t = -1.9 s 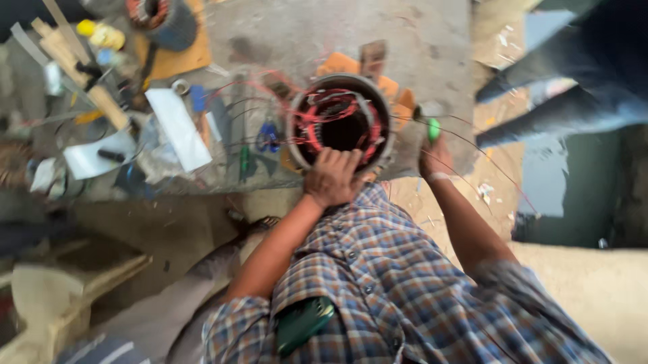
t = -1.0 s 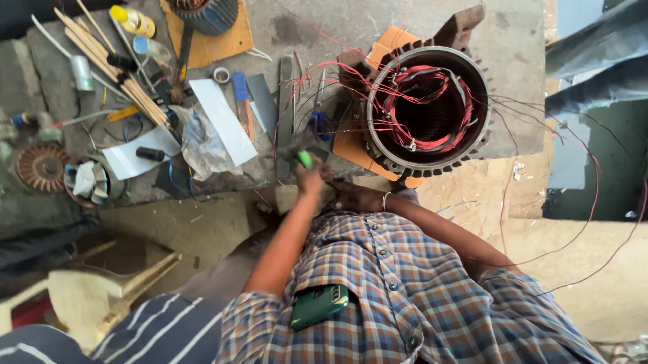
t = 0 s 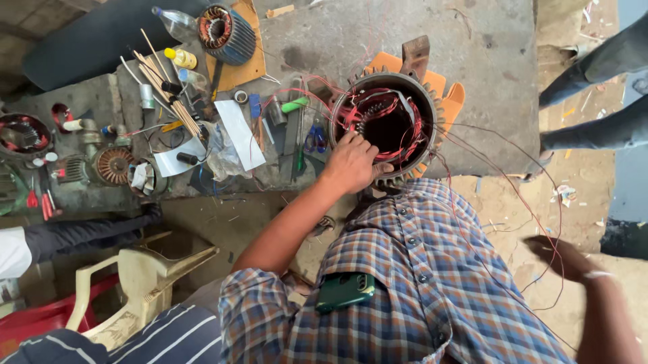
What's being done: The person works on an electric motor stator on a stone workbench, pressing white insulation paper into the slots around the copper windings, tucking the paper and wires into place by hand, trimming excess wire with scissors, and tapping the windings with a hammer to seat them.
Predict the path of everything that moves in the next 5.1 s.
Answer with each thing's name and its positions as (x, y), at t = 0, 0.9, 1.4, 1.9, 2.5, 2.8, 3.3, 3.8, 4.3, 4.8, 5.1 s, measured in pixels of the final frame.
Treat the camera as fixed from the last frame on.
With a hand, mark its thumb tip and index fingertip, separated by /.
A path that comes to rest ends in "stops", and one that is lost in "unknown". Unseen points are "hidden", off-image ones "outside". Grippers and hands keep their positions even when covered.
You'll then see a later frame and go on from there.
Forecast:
left hand: (391, 165)/(369, 155) (364, 117)/(349, 64) (366, 113)/(362, 70) (384, 89)/(394, 66) (364, 117)/(363, 66) (362, 119)/(357, 69) (363, 105)/(359, 73) (379, 101)/(374, 69) (381, 98)/(375, 63) (354, 110)/(352, 65) (351, 115)/(348, 62)
right hand: (528, 245)/(524, 238) (404, 95)/(406, 91) (409, 100)/(407, 94) (406, 100)/(408, 94) (394, 109)/(391, 63) (395, 105)/(389, 70) (385, 104)/(392, 71) (393, 111)/(392, 72) (387, 104)/(393, 66) (381, 99)/(387, 69) (377, 101)/(384, 71)

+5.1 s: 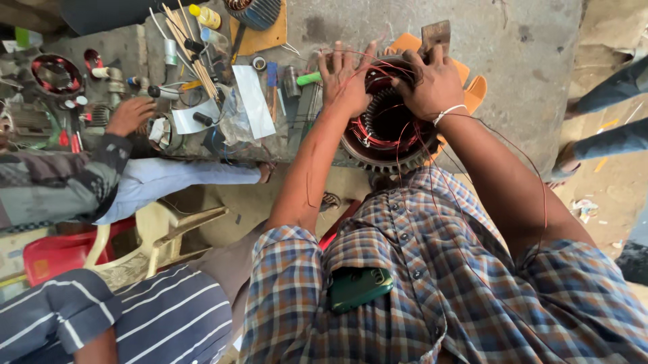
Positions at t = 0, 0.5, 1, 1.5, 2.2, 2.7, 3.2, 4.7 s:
large motor stator with red windings: (391, 115) (392, 114) (387, 115) (383, 114) (374, 126) (377, 122) (403, 115) (415, 118)
left hand: (367, 97)/(370, 40) (373, 97)/(369, 43) (360, 105)/(363, 96) (391, 142)/(399, 135) (405, 109)/(414, 75) (489, 105)/(514, 79) (430, 67)/(445, 66) (441, 74)/(449, 76)
right hand: (394, 85)/(407, 54) (394, 87)/(405, 53) (504, 169)/(507, 166) (394, 171)/(389, 152) (605, 172)/(607, 155) (408, 189)/(439, 148) (429, 109)/(445, 98) (453, 92)/(465, 96)

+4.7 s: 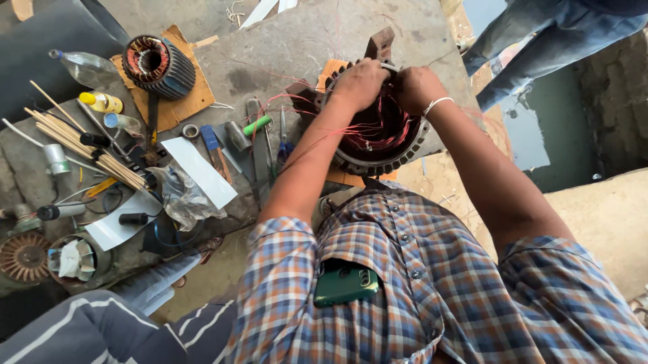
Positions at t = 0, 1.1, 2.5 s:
blue-handled scissors: (285, 143) hidden (529, 174)
left hand: (381, 76)/(386, 78) (294, 151)/(278, 140) (480, 109)/(470, 77)
right hand: (391, 90)/(400, 90) (544, 123)/(496, 128) (500, 200)/(496, 185)

